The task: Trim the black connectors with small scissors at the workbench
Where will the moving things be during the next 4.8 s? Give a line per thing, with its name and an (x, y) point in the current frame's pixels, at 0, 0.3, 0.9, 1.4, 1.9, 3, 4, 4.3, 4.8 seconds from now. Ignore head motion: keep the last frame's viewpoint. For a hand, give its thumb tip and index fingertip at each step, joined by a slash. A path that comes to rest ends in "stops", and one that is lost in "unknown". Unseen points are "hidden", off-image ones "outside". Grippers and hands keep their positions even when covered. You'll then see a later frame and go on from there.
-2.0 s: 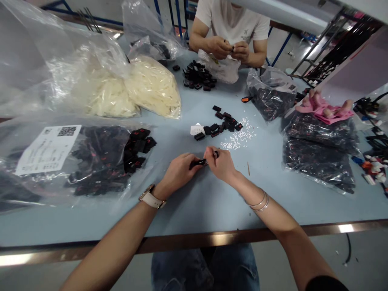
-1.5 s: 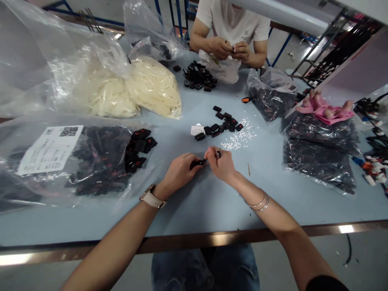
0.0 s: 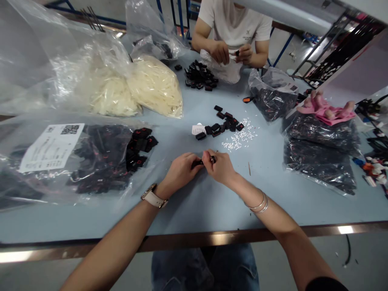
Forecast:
small metal scissors: (211, 160) (222, 152) (221, 151) (211, 144) (205, 144) (232, 147) (221, 153) (215, 154) (213, 156)
black plastic connector: (201, 136) (201, 136) (201, 136) (201, 136) (199, 149) (205, 162) (203, 161) (202, 161) (199, 161)
left hand: (200, 165)/(199, 166) (201, 163)/(200, 162) (183, 142)/(181, 139) (199, 163)/(201, 162) (198, 160)/(198, 152) (200, 165)/(206, 161) stops
right hand: (203, 153)/(203, 160) (223, 142)/(214, 151) (219, 141)/(216, 153) (209, 144)/(205, 140) (198, 146)/(205, 152) (230, 150)/(231, 152) (215, 156)/(214, 159) (207, 158)/(206, 160) (205, 160)/(204, 161)

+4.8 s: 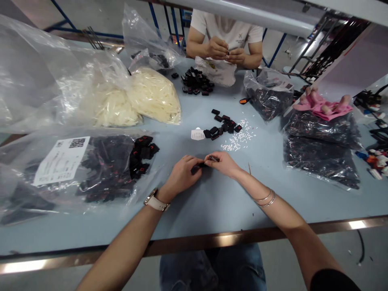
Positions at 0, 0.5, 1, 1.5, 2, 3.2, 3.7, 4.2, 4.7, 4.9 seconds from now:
small metal scissors: (213, 158) (213, 160) (213, 158) (223, 160) (219, 157) (218, 158) (216, 162) (215, 161) (217, 161) (219, 161)
left hand: (199, 168)/(204, 165) (199, 168)/(205, 166) (198, 168)/(202, 167) (198, 168)/(203, 166) (195, 167)/(199, 165) (195, 168)/(199, 166) stops
right hand: (205, 163)/(204, 165) (204, 166)/(205, 165) (204, 165)/(208, 165) (213, 148)/(213, 153) (215, 149)/(214, 156) (208, 155)/(211, 160) (206, 157)/(209, 163) (206, 156)/(209, 163) (208, 155)/(210, 161) (210, 155)/(211, 160)

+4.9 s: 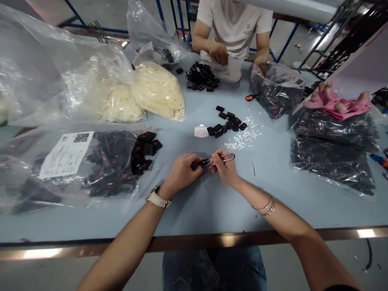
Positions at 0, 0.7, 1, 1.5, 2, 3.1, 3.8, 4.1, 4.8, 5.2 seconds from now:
small metal scissors: (222, 159) (220, 158) (216, 159) (221, 162) (221, 162) (226, 157) (219, 134) (224, 141) (247, 135) (245, 143)
black plastic connector: (201, 162) (201, 163) (200, 163) (201, 162) (201, 162) (165, 144) (171, 152) (161, 150) stops
black plastic connector: (211, 131) (211, 131) (211, 131) (211, 131) (211, 131) (211, 131) (212, 132) (217, 140) (209, 161) (209, 165)
left hand: (199, 165)/(200, 166) (199, 165)/(200, 166) (199, 166)/(198, 168) (199, 166)/(199, 166) (199, 166)/(199, 166) (167, 144)/(152, 141) (200, 162)/(201, 155) (194, 155)/(183, 137) (206, 164)/(204, 163) (206, 168)/(204, 164)
right hand: (213, 153)/(214, 159) (210, 154)/(212, 159) (206, 156)/(209, 161) (213, 155)/(213, 160) (211, 155)/(212, 160) (226, 147)/(221, 158) (221, 137)/(214, 135) (220, 144)/(215, 137) (237, 138)/(237, 137) (243, 146)/(246, 151)

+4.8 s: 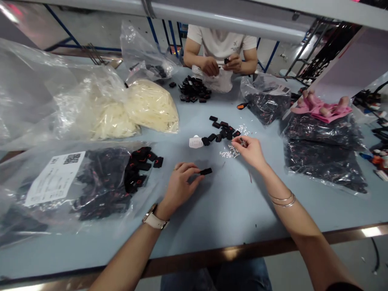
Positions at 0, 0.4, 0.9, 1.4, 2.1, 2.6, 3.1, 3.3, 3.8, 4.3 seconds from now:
small metal scissors: (241, 142) (240, 150) (238, 152) (236, 153) (228, 157) (216, 166) (215, 167) (215, 167) (215, 170) (214, 173)
right hand: (232, 146)/(231, 145) (239, 154)/(242, 158) (237, 157)/(237, 158) (236, 157)/(236, 159) (224, 162)/(227, 165) (207, 171)/(207, 173) (208, 172)/(207, 174) stops

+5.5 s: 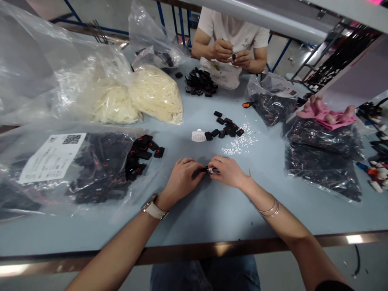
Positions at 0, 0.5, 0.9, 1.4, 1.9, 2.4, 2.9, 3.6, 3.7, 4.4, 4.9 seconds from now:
small metal scissors: (213, 171) (210, 175) (216, 167) (216, 166) (212, 170) (211, 171) (212, 169) (214, 166) (214, 167) (221, 164) (224, 166)
right hand: (210, 173)/(209, 170) (210, 172)/(207, 173) (209, 168)/(206, 167) (211, 167)/(208, 168) (210, 170)/(207, 169) (208, 170)/(203, 169) (207, 168)/(202, 165) (208, 167)/(204, 167) (210, 167)/(204, 167) (212, 160)/(205, 161) (220, 157)/(214, 167)

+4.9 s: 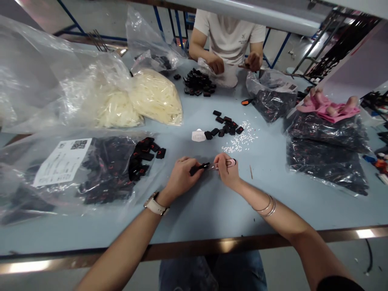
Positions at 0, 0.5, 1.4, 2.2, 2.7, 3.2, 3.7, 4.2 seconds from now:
small metal scissors: (224, 164) (221, 164) (224, 164) (220, 162) (220, 162) (221, 161) (227, 157) (228, 153)
black plastic connector: (202, 167) (202, 166) (202, 166) (201, 167) (201, 166) (201, 167) (182, 166) (159, 165)
left hand: (201, 168)/(199, 171) (201, 169)/(199, 171) (201, 169)/(199, 171) (201, 169)/(200, 171) (201, 169)/(200, 170) (201, 169)/(200, 171) (146, 149)/(161, 153) (202, 171)/(203, 171)
right hand: (219, 155)/(214, 165) (215, 157)/(211, 165) (219, 155)/(214, 164) (214, 155)/(212, 164) (216, 154)/(212, 165) (216, 153)/(213, 163) (226, 146)/(220, 158) (221, 148)/(216, 153)

